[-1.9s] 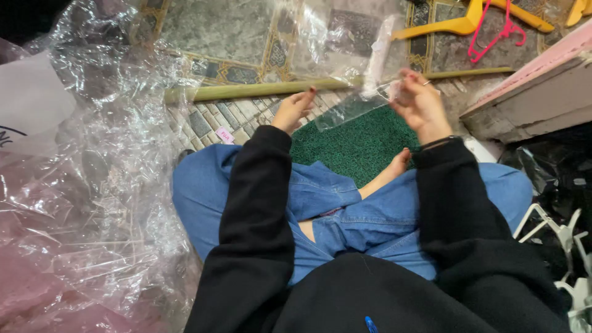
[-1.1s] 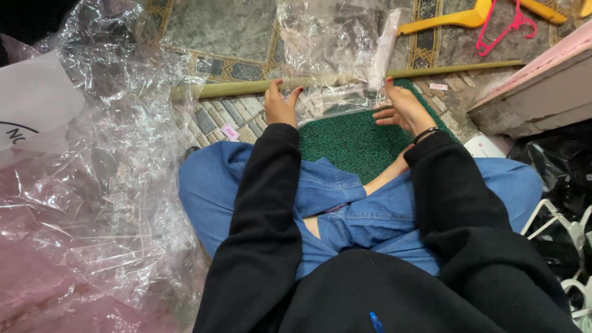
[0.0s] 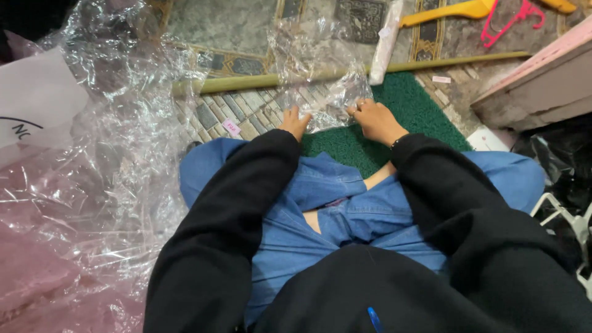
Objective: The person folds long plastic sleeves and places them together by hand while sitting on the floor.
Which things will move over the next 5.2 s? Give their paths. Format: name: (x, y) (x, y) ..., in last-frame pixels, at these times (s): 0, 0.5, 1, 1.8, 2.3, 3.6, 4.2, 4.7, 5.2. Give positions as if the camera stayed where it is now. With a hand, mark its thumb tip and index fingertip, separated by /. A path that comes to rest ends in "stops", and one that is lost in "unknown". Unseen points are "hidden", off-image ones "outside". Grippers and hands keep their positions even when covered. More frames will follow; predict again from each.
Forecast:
clear plastic sleeve: (321, 69) (329, 68) (328, 69) (329, 67) (330, 74) (326, 78) (329, 89) (331, 95) (331, 102)
left hand: (306, 125)/(308, 117) (295, 127)/(295, 128) (290, 119)/(292, 120) (296, 114)/(292, 111) (297, 118)/(296, 111) (290, 110)/(286, 106) (305, 117)/(291, 105) (292, 109)/(287, 107) (293, 111)/(290, 108)
right hand: (362, 118)/(351, 113) (377, 116)/(368, 118) (369, 109)/(368, 109) (368, 108)/(369, 108) (373, 106)/(364, 104) (369, 110)/(367, 103) (362, 112)/(364, 99) (369, 102)/(365, 96) (367, 121)/(365, 101)

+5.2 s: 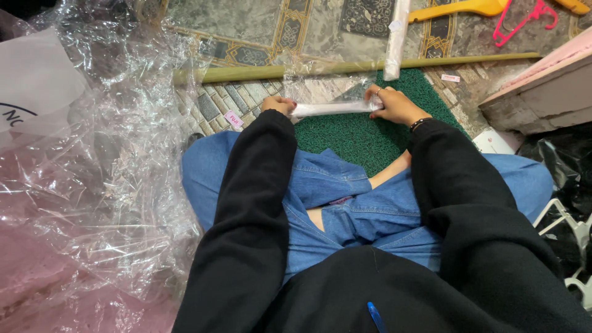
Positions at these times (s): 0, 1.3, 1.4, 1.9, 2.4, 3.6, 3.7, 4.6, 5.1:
clear plastic sleeve: (334, 99) (335, 100) (337, 101) (339, 103) (343, 91) (341, 81) (343, 78) (348, 86) (345, 92)
left hand: (296, 107)/(292, 103) (307, 119)/(299, 106) (306, 116)/(304, 108) (301, 106)/(281, 86) (303, 85)/(305, 76) (295, 75)/(294, 70) (298, 74)/(295, 68) (306, 86)/(296, 85) (305, 91)/(298, 75)
right hand: (371, 119)/(369, 99) (371, 110)/(371, 102) (374, 106)/(375, 103) (375, 107)/(382, 90) (382, 86)/(385, 82) (401, 76)/(398, 67) (402, 69)/(399, 66) (397, 67)/(397, 73) (388, 81)/(385, 69)

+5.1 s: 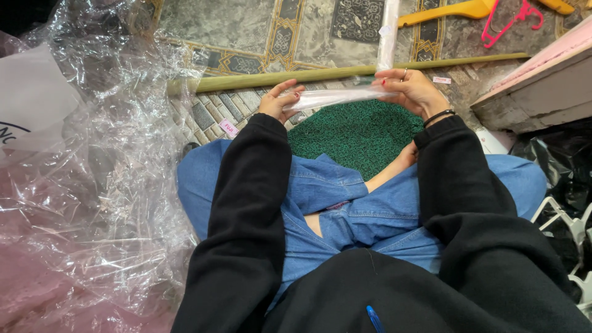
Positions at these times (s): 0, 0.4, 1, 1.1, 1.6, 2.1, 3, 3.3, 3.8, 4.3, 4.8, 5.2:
clear plastic sleeve: (339, 96) (339, 93) (343, 101) (347, 100) (364, 115) (334, 76) (366, 37) (375, 18) stops
clear plastic sleeve with white sticker: hidden hidden hidden hidden hidden hidden hidden (167, 76) (159, 60) (305, 55) (318, 58) (350, 47)
left hand: (300, 96)/(293, 81) (299, 95)/(296, 90) (308, 104)/(302, 108) (306, 111)/(300, 90) (322, 118)/(331, 87) (279, 85)/(268, 56) (206, 118)/(182, 113) (213, 113)/(188, 106) (208, 87)/(184, 79) (280, 58)/(262, 23) (281, 62)/(256, 44) (236, 58)/(244, 51)
right hand: (382, 84)/(378, 73) (387, 77)/(384, 73) (388, 80)/(387, 72) (393, 83)/(391, 64) (342, 112)/(341, 109) (386, 79)/(385, 76) (374, 82)/(375, 62) (367, 77)/(369, 63) (377, 71)/(374, 67) (383, 50)/(370, 38) (369, 58)/(366, 57) (406, 35)/(408, 38)

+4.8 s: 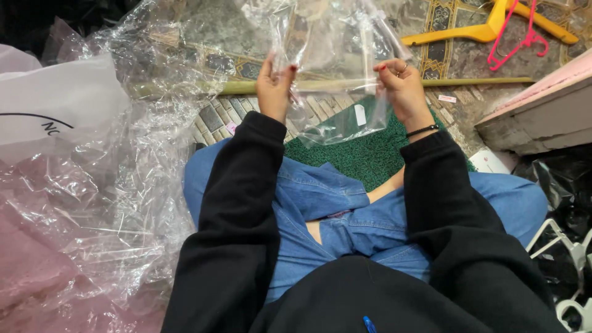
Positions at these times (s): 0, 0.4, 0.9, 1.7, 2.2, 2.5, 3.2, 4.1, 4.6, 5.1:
clear plastic sleeve with white sticker: (331, 67) (363, 58) (366, 58) (358, 53) (367, 60) (359, 73) (348, 78) (353, 85) (337, 73) (325, 58)
left hand: (295, 68)/(271, 50) (251, 62)/(259, 56) (316, 105)/(314, 95) (302, 85)/(300, 87) (303, 77)/(302, 85) (287, 74)/(293, 77) (295, 71)/(291, 81) (285, 74)/(286, 74) (268, 72)/(267, 73) (254, 69)/(253, 74)
right hand: (380, 69)/(378, 68) (418, 49)/(420, 52) (409, 58)/(407, 61) (410, 57)/(406, 60) (410, 63)/(408, 61) (402, 66)/(398, 64) (392, 69)/(387, 66) (399, 71)/(395, 70) (398, 76)/(394, 79) (416, 66)/(422, 65)

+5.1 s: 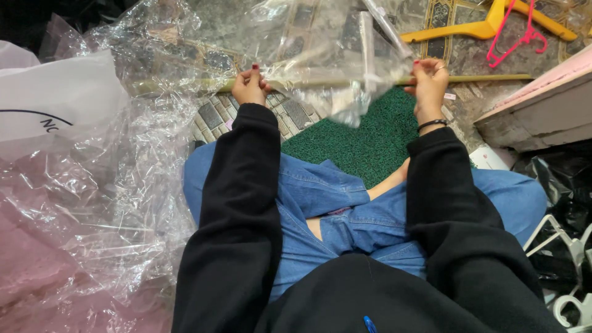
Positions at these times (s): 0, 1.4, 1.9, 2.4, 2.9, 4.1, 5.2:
clear plastic sleeve with white sticker: (326, 56) (318, 49) (327, 64) (324, 70) (331, 63) (347, 69) (350, 59)
left hand: (254, 66)/(253, 72) (288, 76)/(289, 80) (310, 100)/(293, 71) (313, 111)/(311, 106) (311, 103)/(308, 99) (302, 93)/(297, 83) (326, 94)/(321, 81)
right hand: (418, 63)/(423, 62) (381, 69)/(368, 81) (369, 106)/(372, 108) (357, 123)/(359, 104) (368, 99)/(370, 99) (390, 99)/(399, 89) (350, 93)/(342, 105)

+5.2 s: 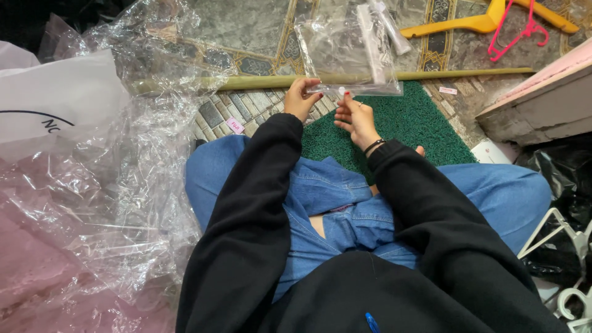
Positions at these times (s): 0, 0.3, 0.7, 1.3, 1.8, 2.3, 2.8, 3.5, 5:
clear plastic sleeve with white sticker: (348, 57) (347, 56) (338, 52) (331, 56) (330, 60) (334, 68) (328, 74) (335, 70) (332, 77)
left hand: (324, 93)/(318, 80) (323, 94)/(319, 81) (312, 84)/(307, 74) (301, 83)/(299, 81) (302, 86)/(296, 77) (293, 93)/(286, 91) (285, 98)/(286, 88) (301, 85)/(296, 83) (299, 84)/(280, 73)
right hand: (347, 92)/(339, 103) (347, 95)/(345, 97) (377, 99)/(403, 86) (376, 90)/(386, 67) (381, 82)/(379, 87) (380, 91)/(382, 84) (357, 114)/(363, 98) (379, 82)/(378, 88) (376, 85)/(381, 83)

